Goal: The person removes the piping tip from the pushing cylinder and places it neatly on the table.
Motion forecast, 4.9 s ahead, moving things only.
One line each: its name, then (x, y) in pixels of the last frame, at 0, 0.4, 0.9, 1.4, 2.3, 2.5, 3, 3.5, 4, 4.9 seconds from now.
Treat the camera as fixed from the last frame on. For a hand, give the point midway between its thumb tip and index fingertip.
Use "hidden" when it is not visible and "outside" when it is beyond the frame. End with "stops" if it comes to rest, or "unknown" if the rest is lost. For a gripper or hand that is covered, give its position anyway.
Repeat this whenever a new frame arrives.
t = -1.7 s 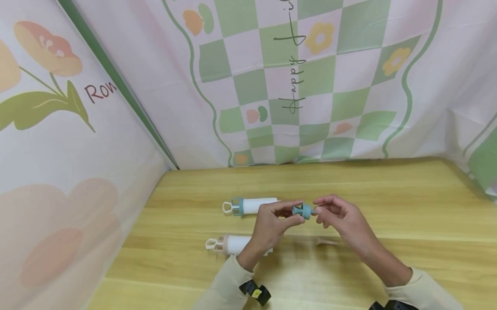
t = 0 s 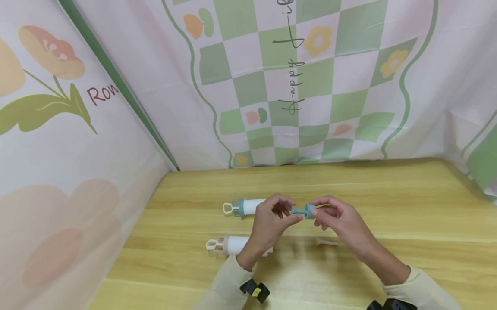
long teal piping tip: (300, 211) (304, 207) (309, 203) (319, 193) (327, 195) (327, 199) (325, 203) (325, 207) stops
teal screw ring: (310, 211) (321, 205) (334, 201) (346, 195) (350, 198) (349, 201) (345, 206) stops
left hand: (310, 211) (309, 209) (315, 207) (325, 197) (333, 199) (333, 204) (330, 206) (330, 209) (330, 210) (327, 202)
right hand: (322, 207) (333, 202) (346, 197) (356, 193) (358, 198) (356, 200) (354, 206) (353, 208) (352, 208) (354, 194)

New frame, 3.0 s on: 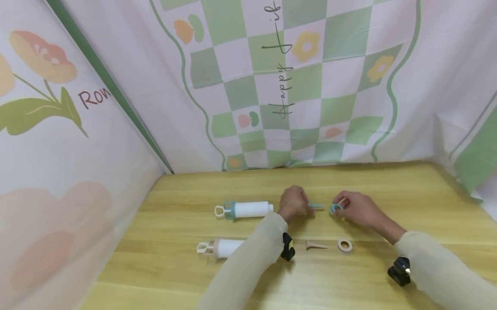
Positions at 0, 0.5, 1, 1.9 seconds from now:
right hand: (343, 209) (343, 211) (342, 210) (343, 197)

